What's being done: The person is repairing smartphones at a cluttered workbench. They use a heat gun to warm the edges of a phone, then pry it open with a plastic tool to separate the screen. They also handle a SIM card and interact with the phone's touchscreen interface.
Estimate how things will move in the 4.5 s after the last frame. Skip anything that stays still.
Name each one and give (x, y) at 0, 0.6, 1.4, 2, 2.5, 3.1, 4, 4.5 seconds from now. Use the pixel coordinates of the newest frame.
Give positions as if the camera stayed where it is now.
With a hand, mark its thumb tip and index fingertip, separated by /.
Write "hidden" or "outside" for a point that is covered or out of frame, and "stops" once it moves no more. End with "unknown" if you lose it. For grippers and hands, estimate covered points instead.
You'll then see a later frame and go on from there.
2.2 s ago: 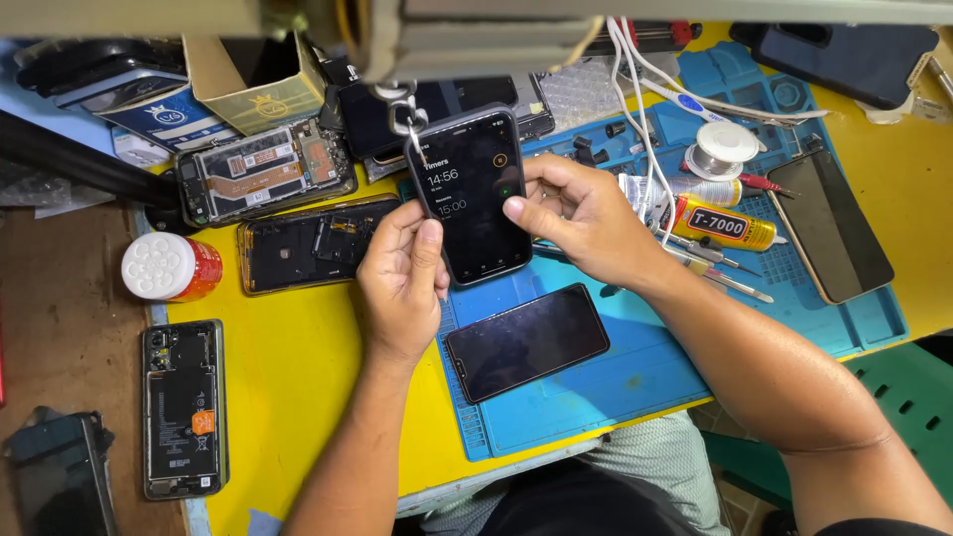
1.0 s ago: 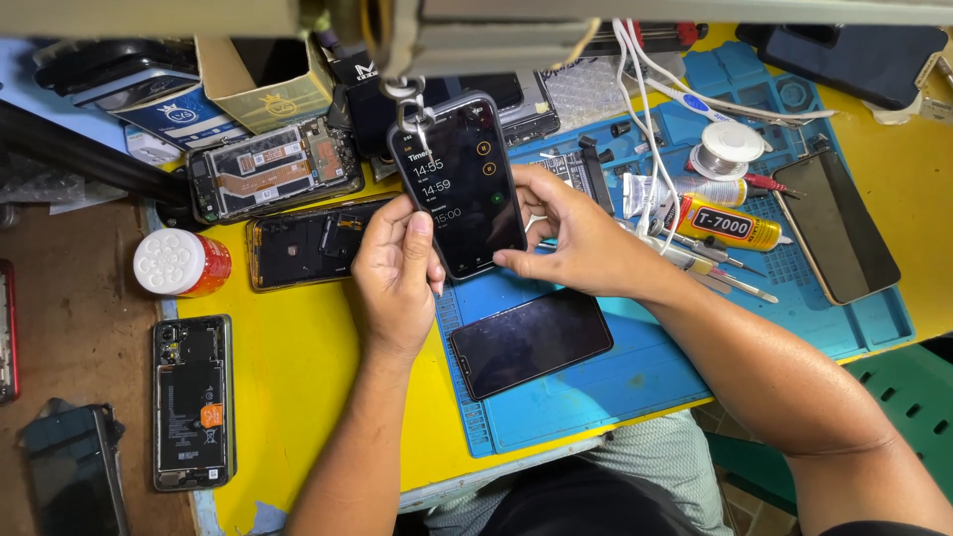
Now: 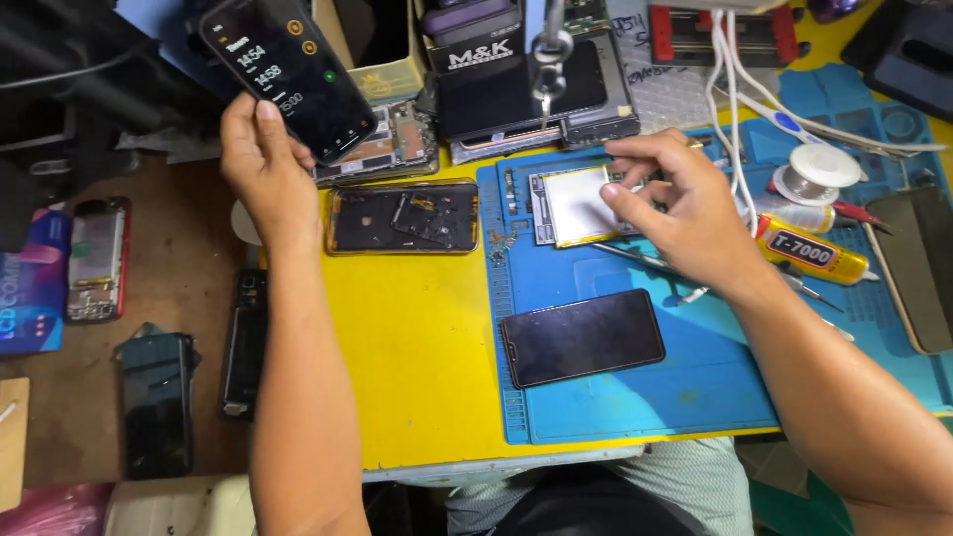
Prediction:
black smartphone with timer app: (289, 74) (305, 101) stops
red-edged smartphone with white battery: (581, 338) (581, 338) (590, 337) (561, 242) (533, 234) (454, 159) (485, 139) (485, 134)
SIM ejector pin on keychain: (546, 83) (546, 83) (546, 83) (546, 83) (546, 83) (506, 111) (557, 139) (564, 127)
left hand: (262, 106)/(270, 92) (278, 157)/(283, 146) (603, 381)/(603, 290) (583, 248)/(556, 217) (552, 231)/(522, 179) (419, 115)/(401, 84) (433, 88)/(413, 42) (421, 75)/(354, 2)
right hand: (607, 190)/(607, 150) (638, 167)/(635, 149) (656, 203)/(651, 194) (627, 285)/(617, 275) (723, 199)/(715, 172) (540, 149)/(542, 111) (585, 160)/(616, 127) (593, 153)/(623, 131)

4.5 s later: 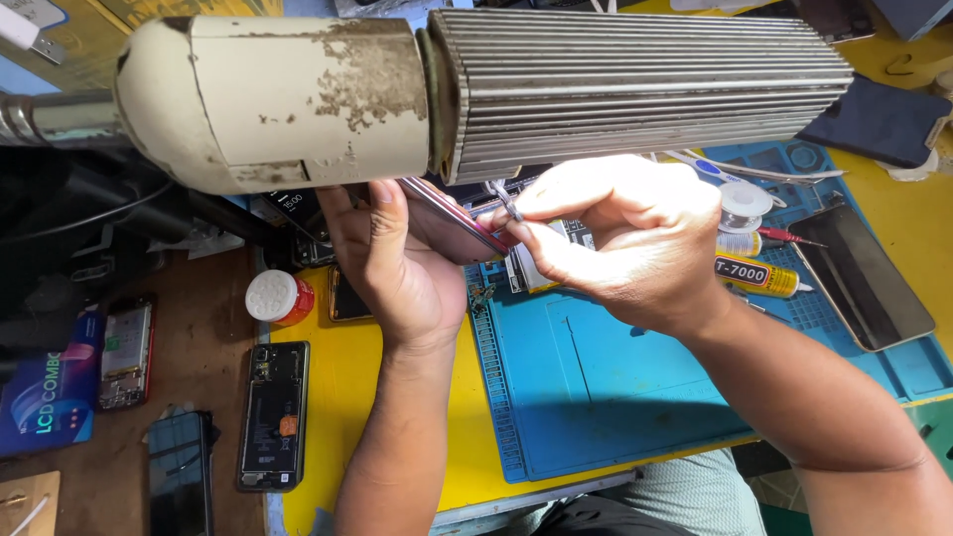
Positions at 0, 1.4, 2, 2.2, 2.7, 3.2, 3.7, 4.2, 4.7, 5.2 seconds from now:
red-edged smartphone with white battery: (439, 216) (536, 340) (526, 354) (521, 353) (530, 367) (534, 369) (546, 368) (544, 365) (573, 372) (574, 375)
SIM ejector pin on keychain: (505, 201) hidden hidden hidden hidden hidden hidden hidden (451, 207) (451, 207)
left hand: (381, 185)/(331, 139) (568, 343)/(520, 320) (549, 350)/(513, 321) (532, 347)/(507, 320) (546, 363)/(510, 334) (568, 375)/(521, 344) (573, 369)/(534, 346) (571, 364)/(536, 345) (599, 379)/(559, 342) (608, 409)/(552, 346)
right hand: (508, 226)/(525, 210) (582, 386)/(589, 381) (629, 382)/(636, 382) (646, 402)/(634, 412) (608, 431)/(617, 440) (595, 418)/(591, 412) (595, 401)/(583, 384) (594, 402)/(584, 387) (610, 365)/(613, 308) (628, 365)/(617, 344)

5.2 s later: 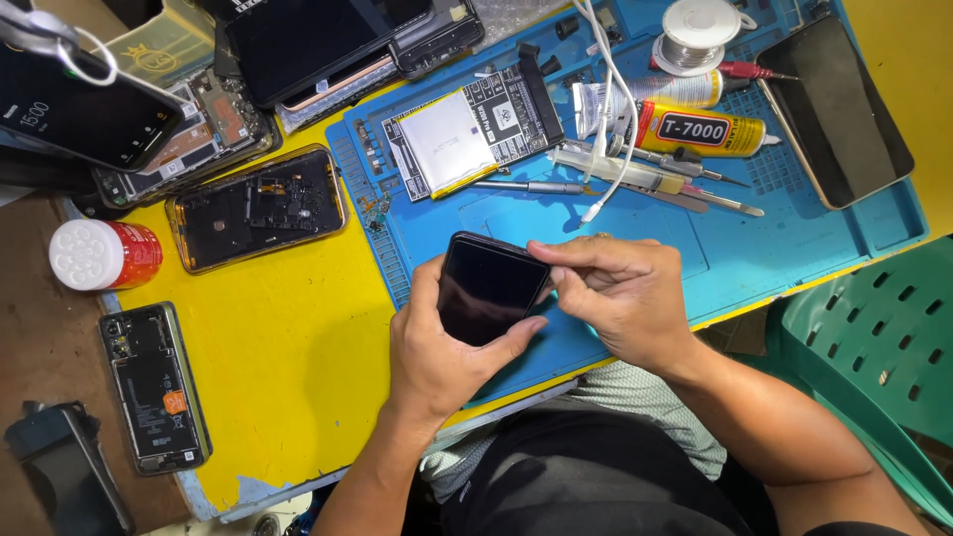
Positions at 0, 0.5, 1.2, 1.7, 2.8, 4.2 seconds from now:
red-edged smartphone with white battery: (488, 295) (505, 315) (500, 320) (502, 319) (487, 302) (457, 272)
left hand: (535, 327)/(461, 260) (533, 355)/(489, 275) (526, 351)/(477, 282) (529, 352)/(477, 285) (441, 290)/(421, 237) (416, 226)/(412, 197)
right hand: (555, 270)/(541, 247) (574, 308)/(547, 270) (575, 323)/(546, 284) (577, 321)/(551, 284) (584, 277)/(571, 254) (532, 323)/(516, 287)

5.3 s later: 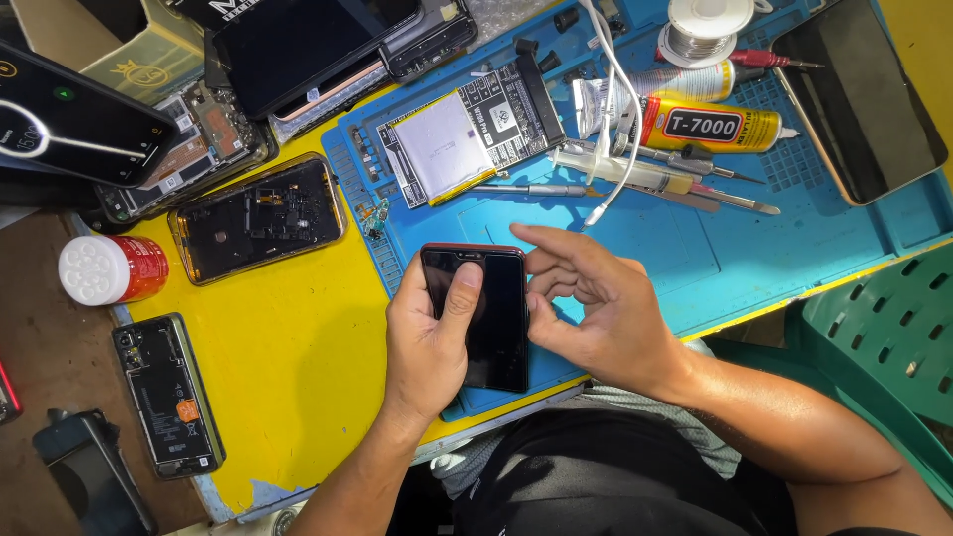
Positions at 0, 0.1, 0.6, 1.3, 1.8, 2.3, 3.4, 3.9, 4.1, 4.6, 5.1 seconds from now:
red-edged smartphone with white battery: (476, 317) (478, 318) (487, 320) (508, 311) (496, 314) (486, 310) (477, 321) (474, 312) (474, 311) (440, 315) (457, 306)
left hand: (461, 268)/(471, 259) (461, 268)/(471, 257) (487, 267)/(490, 260) (552, 331)/(475, 228) (538, 328)/(467, 237) (520, 342)/(489, 233) (529, 354)/(524, 270) (533, 340)/(516, 261) (531, 346)/(507, 256) (481, 357)/(457, 242) (502, 324)/(495, 247)
right hand: (526, 295)/(513, 233) (523, 296)/(507, 235) (546, 271)/(527, 250) (574, 310)/(562, 280) (560, 303)/(548, 283) (549, 315)/(501, 238) (542, 279)/(545, 276) (537, 285)/(527, 248) (533, 282)/(524, 249) (542, 274)/(533, 246) (544, 269)/(530, 239)

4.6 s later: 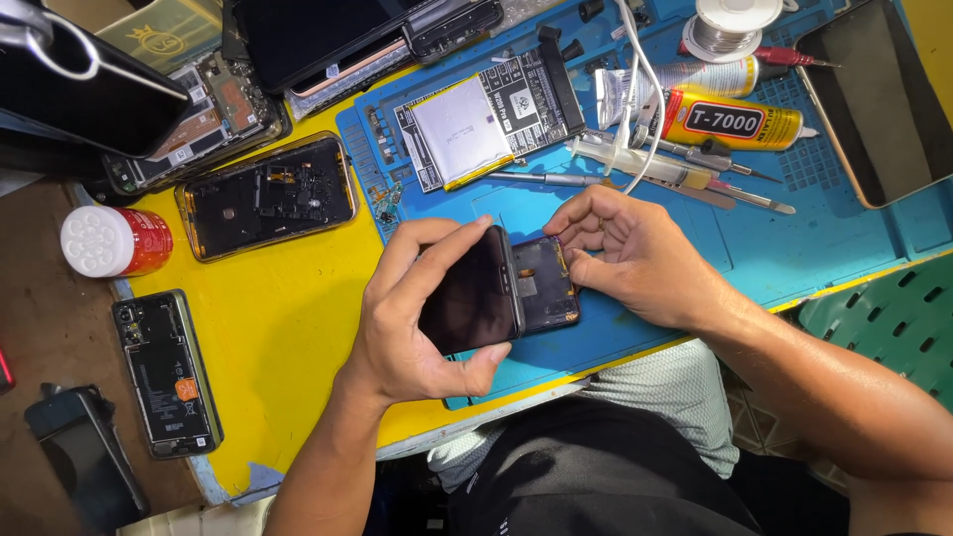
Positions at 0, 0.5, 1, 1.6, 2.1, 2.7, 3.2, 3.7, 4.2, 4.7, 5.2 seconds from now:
red-edged smartphone with white battery: (459, 298) (475, 291) (411, 320) (379, 338) (373, 339) (376, 340) (387, 344) (463, 347) (455, 351) stops
dark phone back cover with flex cable: (529, 290) (537, 301) (500, 311) (463, 307) (463, 307) (461, 307) (467, 302) (514, 295) (498, 304) stops
SIM card tray: hidden hidden hidden (523, 295) (483, 323) (504, 325) stops
left hand: (497, 342)/(480, 224) (521, 310)/(515, 233) (414, 264)/(456, 271) (367, 282)/(418, 274) (340, 279)/(399, 266) (336, 277)/(392, 259) (342, 283)/(407, 272) (422, 285)/(463, 306) (426, 281)/(473, 298) (429, 276)/(467, 302) (429, 274)/(464, 303)
right hand: (558, 263)/(551, 235) (560, 258)/(547, 229) (512, 236)/(489, 214) (540, 283)/(543, 268) (502, 312)/(500, 306) (483, 374)/(490, 346) (507, 389)/(530, 374) (561, 357)/(572, 340) (499, 325)/(504, 310) (510, 337)/(485, 305) (507, 340)/(485, 305)

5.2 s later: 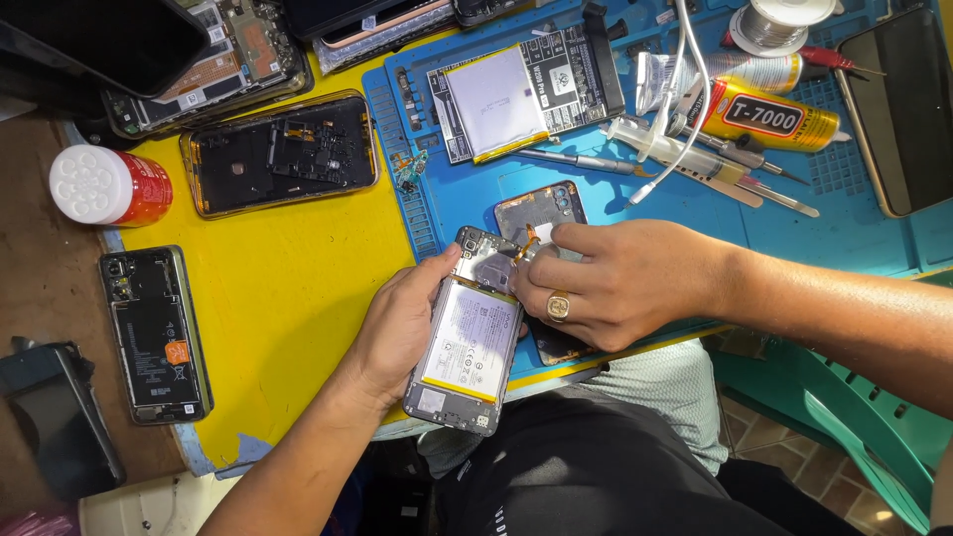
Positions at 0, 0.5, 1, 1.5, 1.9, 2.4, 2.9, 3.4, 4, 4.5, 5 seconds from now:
red-edged smartphone with white battery: (468, 331) (453, 321) (452, 312) (499, 302) (596, 285) (634, 281) (564, 292) stops
dark phone back cover with flex cable: (551, 264) (551, 264) (551, 264) (551, 264) (551, 264) (533, 296) (412, 306) (359, 313) stops
phone chassis with silver, yellow-edged battery: (524, 91) (524, 91) (524, 91) (524, 91) (524, 91) (524, 91) (524, 91) (524, 91) (524, 91) (530, 88) (495, 59)
left hand: (454, 249)/(488, 282) (414, 263)/(442, 313) (419, 280)/(426, 246) (458, 288)/(450, 241) (485, 288)/(451, 239) (490, 278)/(442, 212) (371, 298)/(299, 244) (311, 301)/(244, 254) (310, 276)/(245, 239) (503, 166)/(486, 47) (445, 165)/outside
right hand: (539, 320)/(516, 283) (579, 310)/(554, 271) (597, 280)/(616, 282) (591, 269)/(588, 263) (641, 299)/(631, 239) (682, 296)/(667, 237) (602, 307)/(597, 247) (685, 180)/(709, 155) (688, 146)/(705, 115) (685, 144)/(690, 132) (694, 136)/(707, 125)

